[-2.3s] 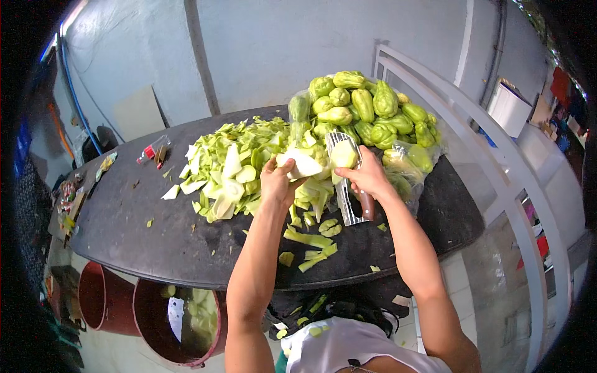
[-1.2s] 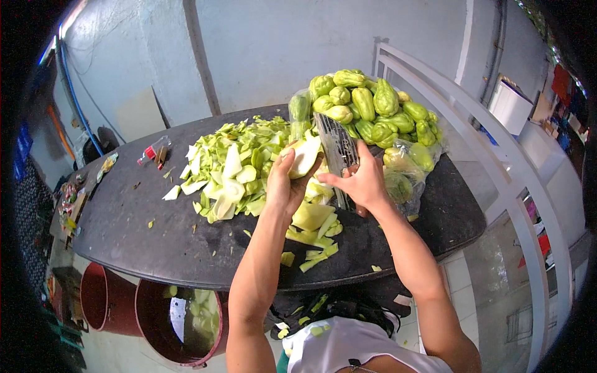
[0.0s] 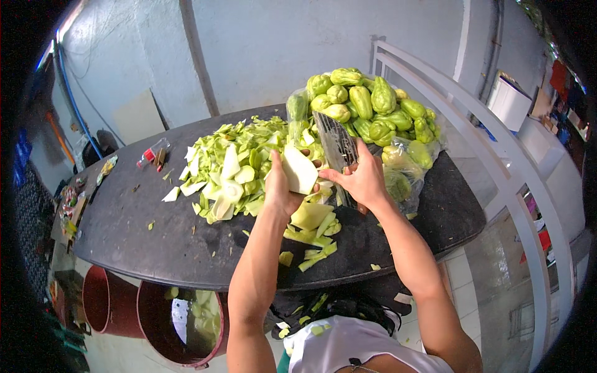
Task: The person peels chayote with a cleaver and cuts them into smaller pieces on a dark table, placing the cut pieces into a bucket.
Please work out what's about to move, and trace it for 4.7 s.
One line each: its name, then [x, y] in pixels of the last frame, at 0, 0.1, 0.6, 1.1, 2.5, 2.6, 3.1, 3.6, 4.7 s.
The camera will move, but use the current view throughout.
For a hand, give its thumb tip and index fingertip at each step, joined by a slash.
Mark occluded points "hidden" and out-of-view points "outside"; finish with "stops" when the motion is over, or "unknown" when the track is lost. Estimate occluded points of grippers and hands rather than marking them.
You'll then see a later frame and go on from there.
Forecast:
cleaver with wooden handle: [339, 156] [338, 156] [329, 179] [329, 179] [337, 157] [348, 149] [279, 199] [277, 202] [296, 170]
peeled chayote half: [298, 171] [295, 170] [283, 162] [284, 162] [293, 166] [283, 164] [257, 168] [251, 169] [285, 158]
left hand: [279, 150]/[303, 153] [269, 151]/[299, 150] [258, 142]/[287, 135] [263, 143]/[284, 139] [271, 150]/[291, 146] [258, 154]/[279, 143] [225, 165]/[242, 146] [217, 172]/[240, 151] [293, 172]/[281, 140]
right hand: [322, 173]/[345, 148] [322, 171]/[343, 148] [329, 167]/[336, 175] [328, 169]/[336, 178] [344, 151]/[344, 162] [352, 148]/[352, 153] [301, 211]/[304, 205] [301, 212]/[302, 208] [309, 189]/[315, 185]

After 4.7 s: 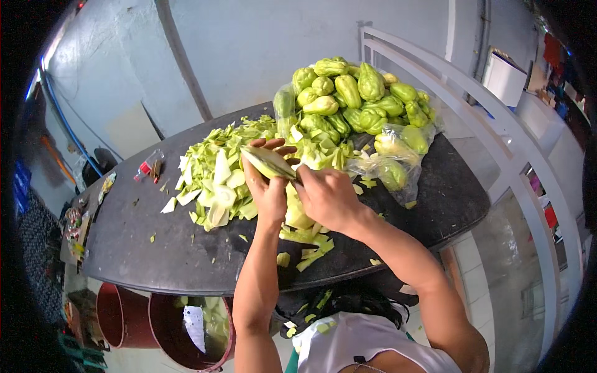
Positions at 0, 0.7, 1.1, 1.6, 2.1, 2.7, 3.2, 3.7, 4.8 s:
cleaver with wooden handle: [280, 172] [298, 148] [300, 145] [315, 151] [313, 145] [348, 134] [346, 121] [344, 119] [321, 175]
peeled chayote half: [267, 160] [269, 158] [265, 161] [224, 193] [192, 220] hidden hidden hidden hidden
peeled chayote half: [298, 214] [298, 214] [298, 214] [298, 214] [298, 214] [298, 214] [298, 214] [303, 203] [274, 159]
left hand: [276, 174]/[261, 142] [276, 167]/[273, 155] [271, 171]/[266, 147] [278, 178]/[295, 142] [187, 210]/[186, 198] [220, 334]/[223, 330] [235, 264]/[232, 247] [299, 216]/[298, 194] [251, 139]/[273, 137]
right hand: [295, 189]/[301, 185] [318, 160]/[323, 159] [326, 157]/[323, 151] [329, 156]/[328, 153] [336, 155]/[337, 154] [347, 141]/[353, 140] [356, 137]/[364, 137] [353, 137]/[361, 137] [319, 162]/[329, 171]

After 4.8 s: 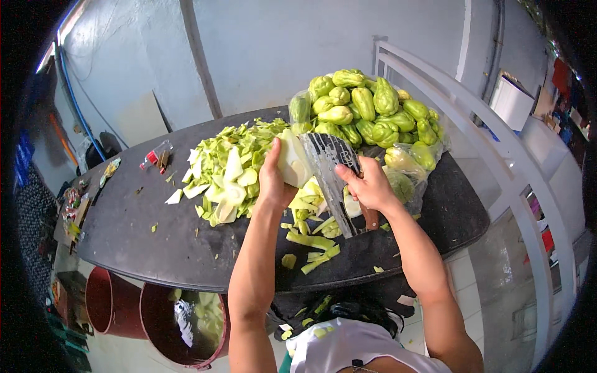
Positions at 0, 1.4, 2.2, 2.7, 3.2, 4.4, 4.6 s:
cleaver with wooden handle: [337, 181] [350, 152] [286, 193] [286, 178] [323, 146] [331, 159] [324, 166]
peeled chayote half: [293, 160] [278, 159] [268, 166] [285, 162] [285, 159] [296, 181] [266, 193]
left hand: [274, 138]/[294, 139] [252, 149]/[274, 136] [238, 170]/[259, 151] [258, 163]/[276, 148] [280, 148]/[291, 142] [309, 184]/[304, 149] [282, 182]/[278, 147]
right hand: [337, 168]/[344, 178] [349, 159]/[352, 167] [308, 206]/[313, 205] [306, 198]/[310, 189] [336, 164]/[344, 163] [347, 171]/[343, 170] [343, 174]/[339, 174]

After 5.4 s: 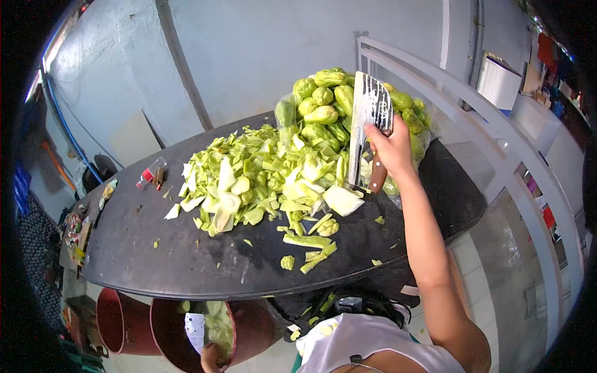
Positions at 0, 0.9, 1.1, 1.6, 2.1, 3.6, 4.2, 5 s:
cleaver with wooden handle: [370, 126] [425, 112] [426, 114] [427, 111] [431, 108] [415, 112] stops
left hand: [214, 341]/[216, 346] [304, 126]/[305, 113] [292, 132]/[293, 112] [287, 128]/[286, 107] [290, 122]/[288, 103] [270, 119]/[288, 109] [276, 131]/[289, 115] [289, 129]/[289, 110]
right hand: [366, 126]/[371, 122] [435, 107]/[437, 111] [436, 109]/[438, 113] [430, 110]/[433, 110] [426, 116]/[431, 115] [411, 124]/[418, 122] [414, 125]/[420, 125] [412, 129]/[419, 127]

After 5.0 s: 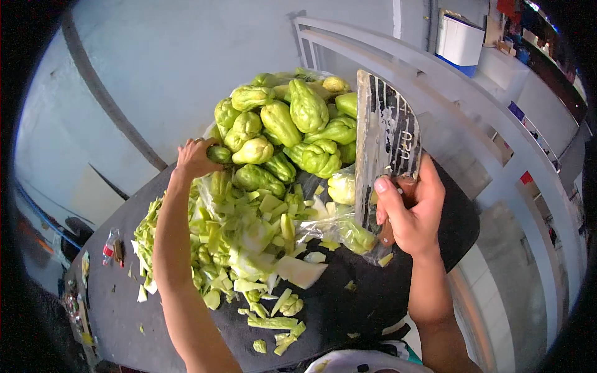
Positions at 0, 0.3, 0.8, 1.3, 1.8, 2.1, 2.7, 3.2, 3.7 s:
cleaver with wooden handle: [384, 149] [354, 166] [221, 277] [205, 306] [203, 303] [217, 228] [214, 270] [216, 241] [221, 258]
whole green chayote: [218, 155] [184, 155] [188, 265] [181, 278] [179, 279] [186, 283] [177, 270] [185, 276] [189, 268]
left hand: [220, 170]/[216, 145] [174, 142]/[183, 142] [215, 258]/[190, 234] [207, 285]/[185, 264] [205, 286]/[180, 267] [208, 282]/[186, 257] [191, 270]/[180, 245] [205, 280]/[181, 252] [211, 270]/[191, 245]
right hand: [379, 180]/[388, 170] [354, 193]/[363, 185] [259, 276]/[245, 270] [238, 305]/[214, 302] [238, 303]/[215, 300] [256, 241]/[249, 236] [245, 270]/[230, 265] [243, 250]/[242, 247] [251, 260]/[246, 256]

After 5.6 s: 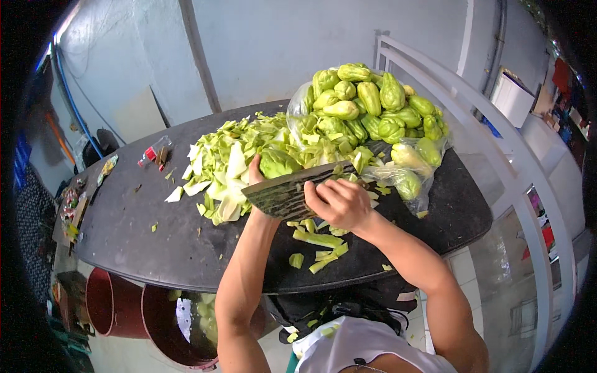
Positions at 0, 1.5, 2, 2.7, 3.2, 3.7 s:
cleaver with wooden handle: [294, 192] [295, 186] [305, 169] [315, 150] [311, 170] [317, 150]
right hand: [318, 190]/[314, 181] [318, 192]/[313, 181] [332, 180]/[324, 166] [338, 170]/[338, 162] [324, 177]/[323, 173] [338, 168]/[337, 161]

